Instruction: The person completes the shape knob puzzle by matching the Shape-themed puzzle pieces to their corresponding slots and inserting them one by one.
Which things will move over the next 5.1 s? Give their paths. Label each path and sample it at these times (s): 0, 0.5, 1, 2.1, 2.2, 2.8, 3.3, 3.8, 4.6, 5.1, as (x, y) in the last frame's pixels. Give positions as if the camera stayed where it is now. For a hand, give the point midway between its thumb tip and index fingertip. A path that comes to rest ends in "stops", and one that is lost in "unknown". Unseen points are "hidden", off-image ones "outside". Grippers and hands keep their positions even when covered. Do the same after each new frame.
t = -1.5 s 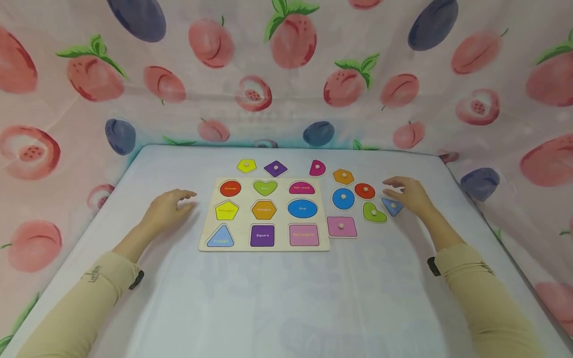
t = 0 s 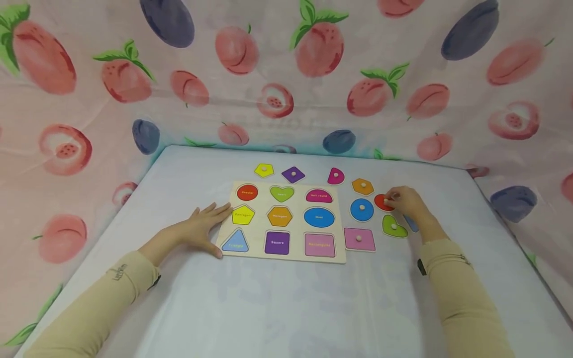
red round puzzle piece: (384, 202) (387, 202) (378, 198) (307, 184) (301, 183) (276, 184) (263, 186) (250, 189) (245, 192) (245, 192)
right hand: (385, 201) (387, 201) (378, 195) (310, 183) (303, 183) (277, 183) (264, 185) (252, 188) (248, 190) (247, 192)

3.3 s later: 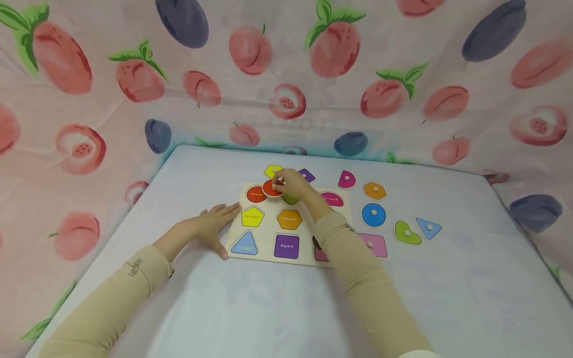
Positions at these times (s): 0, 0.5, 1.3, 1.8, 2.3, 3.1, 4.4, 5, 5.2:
red round puzzle piece: (273, 188) (260, 191) (255, 193) stops
right hand: (274, 187) (262, 189) (257, 192) (257, 193) (263, 193) (275, 194) (368, 216) (401, 227) (405, 228)

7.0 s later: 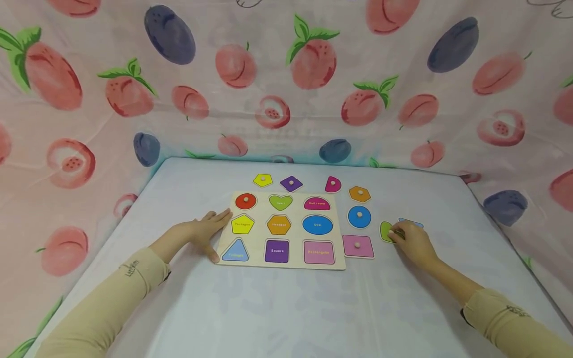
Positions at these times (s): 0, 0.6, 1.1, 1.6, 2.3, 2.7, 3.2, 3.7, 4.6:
green heart puzzle piece: (390, 233) (388, 231) (383, 228) (372, 223) (355, 215) (343, 215) (326, 210) (315, 203) (293, 192)
right hand: (391, 232) (390, 230) (386, 226) (377, 221) (359, 214) (346, 212) (330, 208) (318, 200) (296, 191)

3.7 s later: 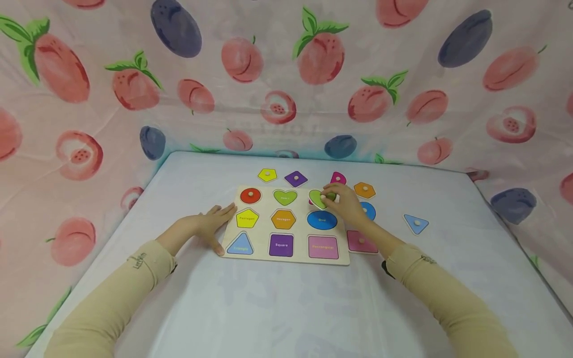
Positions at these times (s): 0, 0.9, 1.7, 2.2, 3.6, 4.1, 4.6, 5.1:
green heart puzzle piece: (320, 199) (298, 188) (285, 189) (283, 193) stops
right hand: (323, 197) (301, 187) (287, 187) (285, 191) (286, 194) stops

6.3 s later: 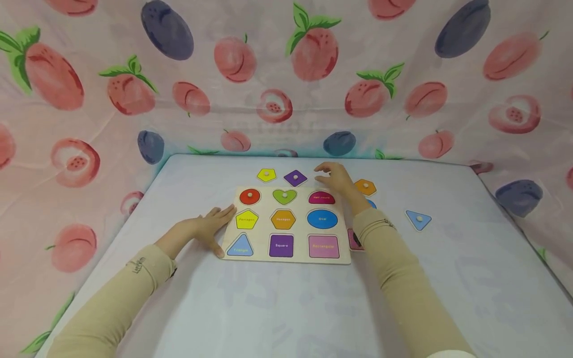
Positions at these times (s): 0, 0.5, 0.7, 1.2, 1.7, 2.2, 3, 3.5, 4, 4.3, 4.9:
right hand: (316, 175) (334, 165) (341, 164) (340, 172) (339, 176) (338, 176) (331, 173) (332, 176) (333, 174) (332, 176) (328, 181)

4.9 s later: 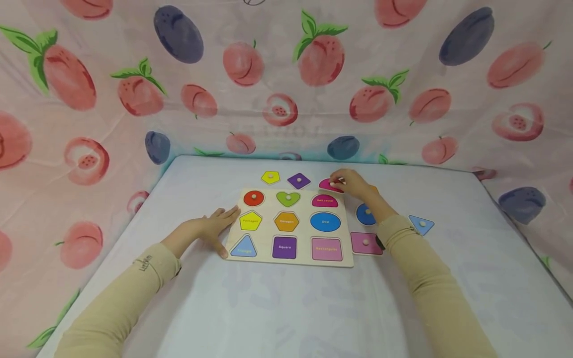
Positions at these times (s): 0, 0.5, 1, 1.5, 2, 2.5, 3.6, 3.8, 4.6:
magenta half-circle puzzle piece: (332, 185) (327, 193) (325, 200) stops
right hand: (332, 184) (328, 191) (325, 199) (324, 199) (326, 200) (325, 200) (324, 199) (323, 199) (313, 190)

